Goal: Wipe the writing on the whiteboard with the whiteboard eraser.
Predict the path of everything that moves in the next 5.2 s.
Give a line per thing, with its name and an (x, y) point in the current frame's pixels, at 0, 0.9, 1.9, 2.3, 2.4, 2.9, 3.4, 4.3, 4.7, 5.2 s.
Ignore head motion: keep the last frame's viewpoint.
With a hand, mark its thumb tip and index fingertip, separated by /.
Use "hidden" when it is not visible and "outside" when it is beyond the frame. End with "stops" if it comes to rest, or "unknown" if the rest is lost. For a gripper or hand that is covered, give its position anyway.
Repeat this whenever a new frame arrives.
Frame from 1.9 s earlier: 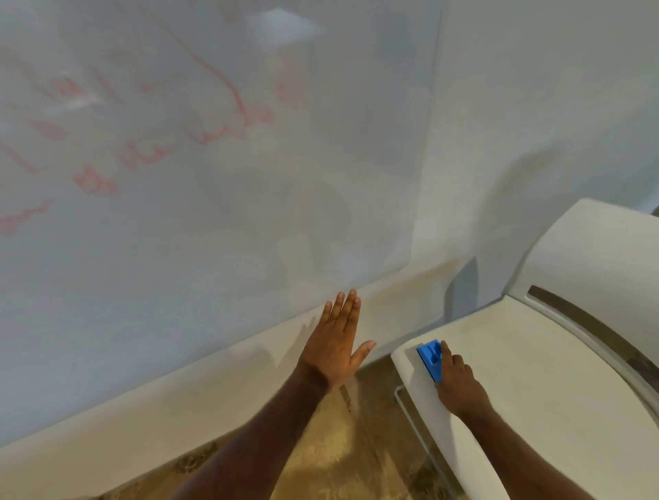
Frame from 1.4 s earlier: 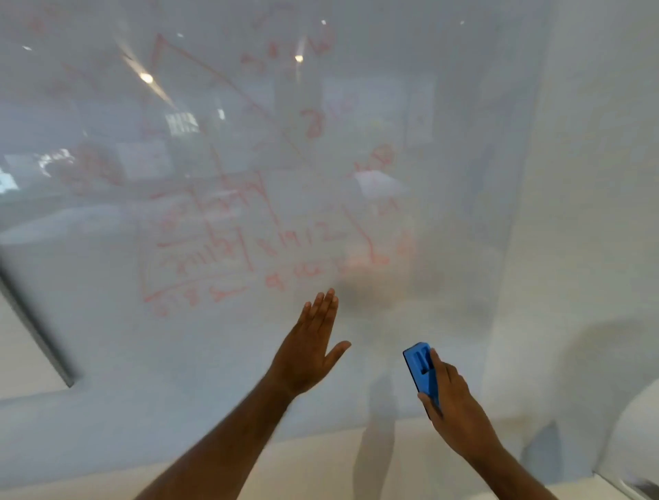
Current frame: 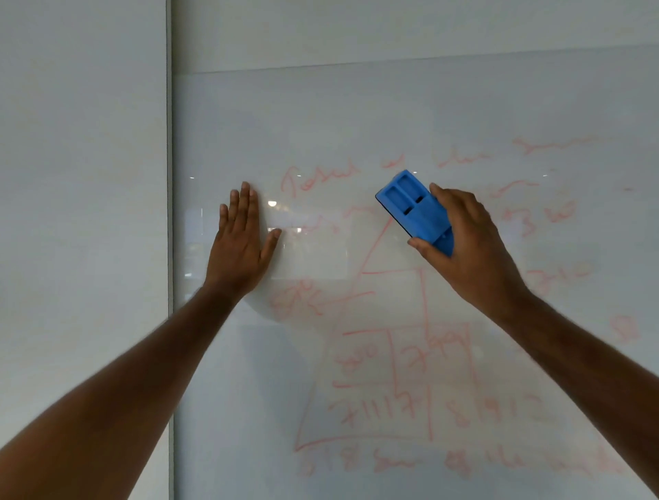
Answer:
blue whiteboard eraser: (419, 214) (299, 129) (301, 152) (329, 159) (319, 142) (345, 167) (332, 184) (390, 149) (388, 179) (402, 148)
right hand: (414, 241)/(435, 191) (304, 147)/(304, 106) (315, 173)/(303, 137) (342, 166)/(332, 132) (332, 155)/(324, 118) (358, 175)/(350, 140) (346, 197)/(335, 165) (399, 159)/(399, 121) (405, 193)/(400, 158) (412, 167)/(413, 129)

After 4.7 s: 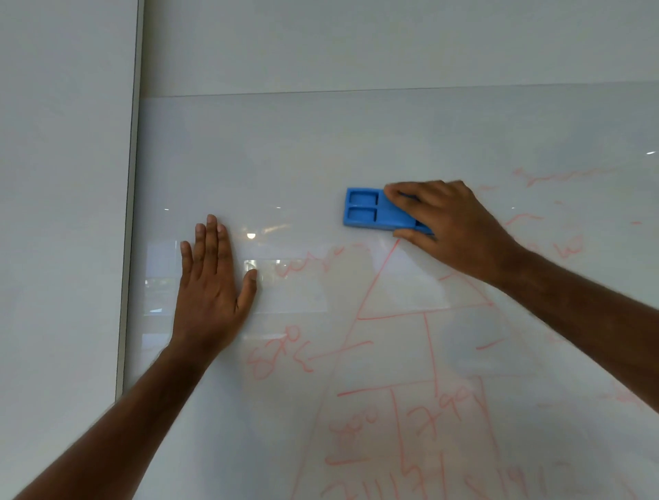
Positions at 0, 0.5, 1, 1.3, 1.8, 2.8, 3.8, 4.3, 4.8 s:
blue whiteboard eraser: (385, 210) (399, 178) (425, 165) (444, 197) (440, 204) (501, 158) (560, 196) (572, 184) (589, 146)
left hand: (248, 269)/(216, 226) (255, 271)/(226, 226) (282, 265)/(249, 218) (306, 268)/(267, 218) (344, 262)/(296, 210) (401, 226)/(348, 177) (429, 222)/(373, 172) (444, 218)/(385, 171) (462, 215)/(398, 171)
right hand: (405, 226)/(398, 188) (411, 198)/(411, 158) (433, 189)/(436, 149) (456, 213)/(453, 175) (457, 221)/(453, 184) (505, 186)/(509, 145) (579, 208)/(578, 170) (587, 202)/(579, 165) (597, 172)/(599, 136)

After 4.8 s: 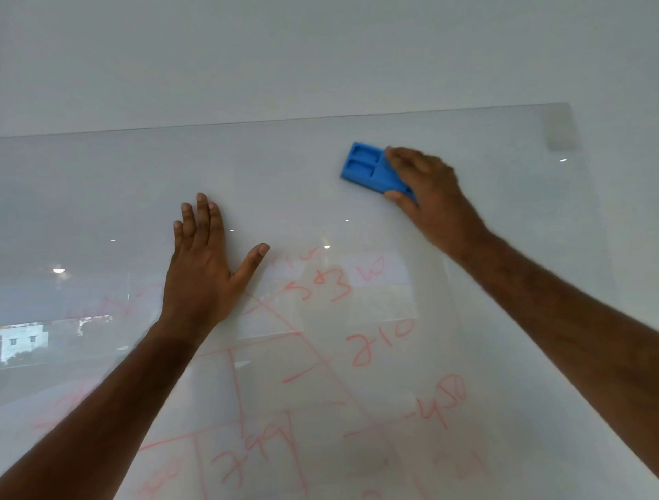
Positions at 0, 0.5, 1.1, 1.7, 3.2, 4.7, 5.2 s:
blue whiteboard eraser: (380, 172) (461, 176) (442, 240) (376, 265) (319, 249) (180, 264) (163, 259)
left hand: (259, 247)/(206, 205) (264, 251)/(210, 206) (263, 254)/(210, 207) (254, 261)/(209, 209) (146, 293)/(117, 235) (72, 332)/(46, 272) (78, 330)/(42, 273)
right hand: (388, 197)/(391, 162) (467, 192)/(477, 157) (453, 259)/(453, 221) (389, 283)/(383, 247) (328, 261)/(325, 224) (196, 281)/(188, 244) (175, 279)/(166, 240)

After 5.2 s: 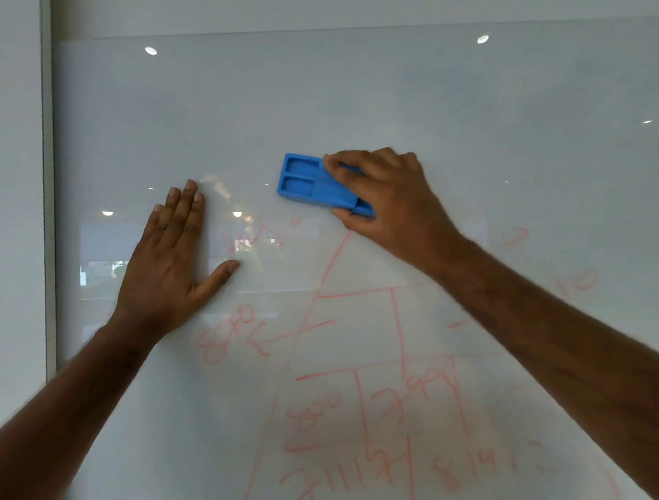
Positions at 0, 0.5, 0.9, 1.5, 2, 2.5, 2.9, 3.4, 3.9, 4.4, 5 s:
blue whiteboard eraser: (325, 185) (335, 192) (302, 237) (291, 251) (241, 241) (249, 214) (338, 261) (364, 242) (416, 184) (512, 193) (552, 213)
left hand: (228, 257)/(193, 193) (230, 257)/(192, 194) (230, 258)/(191, 195) (233, 263)/(190, 197) (233, 274)/(182, 203) (229, 281)/(177, 209) (227, 281)/(177, 208) (231, 273)/(184, 206) (296, 235)/(257, 173) (320, 229)/(286, 168) (365, 227)/(328, 165)
right hand: (337, 208)/(330, 163) (350, 210)/(342, 164) (322, 252)/(309, 211) (315, 262)/(297, 219) (271, 255)/(251, 217) (272, 236)/(256, 191) (358, 277)/(343, 237) (386, 264)/(379, 222) (425, 207)/(425, 162) (515, 212)/(521, 165) (562, 228)/(571, 181)

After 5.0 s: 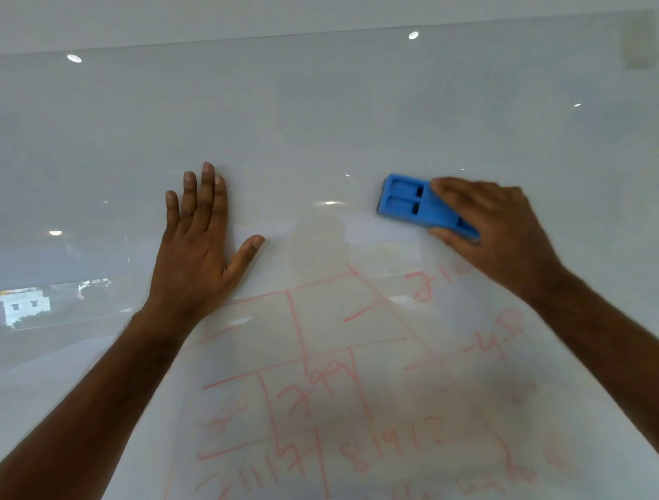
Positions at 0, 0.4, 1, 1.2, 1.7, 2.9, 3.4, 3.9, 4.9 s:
blue whiteboard eraser: (428, 206) (384, 220) (448, 165) (436, 248) (440, 211) (465, 267) (412, 308) (341, 306) (311, 248)
left hand: (256, 234)/(215, 176) (278, 223)/(238, 165) (289, 221)/(240, 165) (288, 221)/(240, 165) (289, 222)/(240, 167) (245, 254)/(203, 198) (206, 265)/(164, 209) (186, 271)/(156, 215) (141, 283)/(112, 228)
right hand: (436, 219)/(440, 176) (400, 243)/(400, 202) (450, 194)/(461, 150) (453, 270)/(450, 228) (447, 234)/(452, 190) (477, 284)/(469, 248) (429, 315)/(413, 281) (356, 325)/(343, 286) (319, 269)/(316, 226)

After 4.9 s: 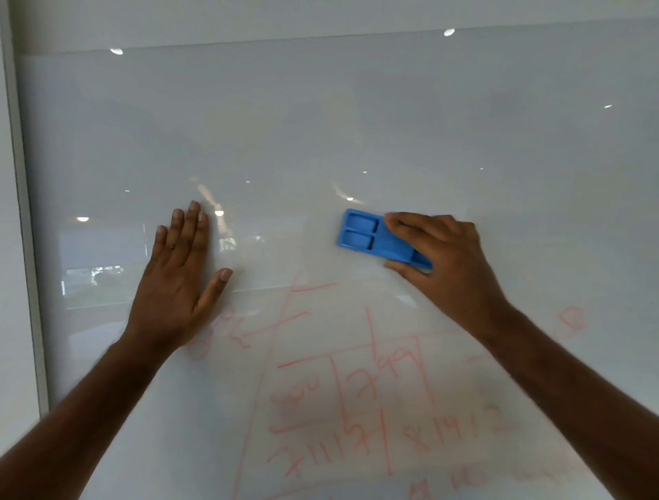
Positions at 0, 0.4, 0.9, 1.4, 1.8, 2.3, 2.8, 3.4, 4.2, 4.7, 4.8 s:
blue whiteboard eraser: (385, 239) (349, 307) (292, 306) (267, 302) (290, 288) (269, 331) (246, 360) (242, 375) (327, 285) (375, 339) (395, 299)
left hand: (225, 266)/(199, 215) (204, 267)/(184, 216) (195, 270)/(174, 218) (178, 270)/(152, 221) (169, 270)/(133, 223) (158, 277)/(134, 232) (153, 278)/(133, 234) (152, 279)/(132, 235) (169, 293)/(145, 250) (227, 287)/(206, 240) (238, 282)/(216, 236)
right hand: (392, 260)/(391, 219) (363, 323)/(349, 287) (315, 323)/(300, 289) (288, 318)/(272, 285) (304, 298)/(293, 267) (284, 337)/(269, 304) (268, 366)/(245, 340) (264, 381)/(239, 356) (337, 299)/(337, 263) (387, 347)/(379, 313) (402, 313)/(401, 276)

